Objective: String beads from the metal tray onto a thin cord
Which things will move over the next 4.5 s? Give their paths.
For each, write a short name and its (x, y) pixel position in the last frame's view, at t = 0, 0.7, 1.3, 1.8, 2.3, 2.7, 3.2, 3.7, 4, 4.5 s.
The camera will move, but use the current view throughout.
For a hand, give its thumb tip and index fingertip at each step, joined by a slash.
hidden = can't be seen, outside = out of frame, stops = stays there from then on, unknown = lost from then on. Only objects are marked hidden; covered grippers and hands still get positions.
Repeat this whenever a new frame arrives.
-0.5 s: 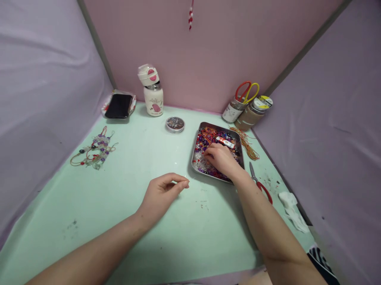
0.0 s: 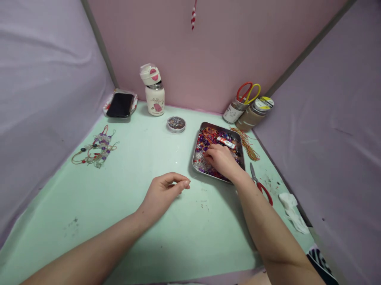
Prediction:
thin cord with beads: (189, 183) (189, 183) (189, 187) (179, 204) (179, 205) (179, 205) (178, 202) (187, 181) stops
small bead: hidden hidden (200, 162) (189, 176) (188, 176) (188, 177) (189, 183) hidden hidden hidden
left hand: (189, 181)/(189, 185) (189, 181)/(189, 185) (191, 183)/(191, 187) (193, 189)/(191, 194) (193, 189)/(191, 194) (192, 189)/(190, 194) (192, 188)/(191, 190) (187, 180)/(187, 184) (185, 178)/(185, 182) (185, 177)/(185, 181)
right hand: (208, 155)/(207, 160) (205, 160)/(204, 163) (204, 163)/(201, 162) (191, 176)/(192, 172) (191, 176)/(191, 173) (191, 177)/(192, 174) (190, 181)/(191, 172) (211, 156)/(208, 155) (210, 159)/(207, 163) (206, 162)/(206, 167)

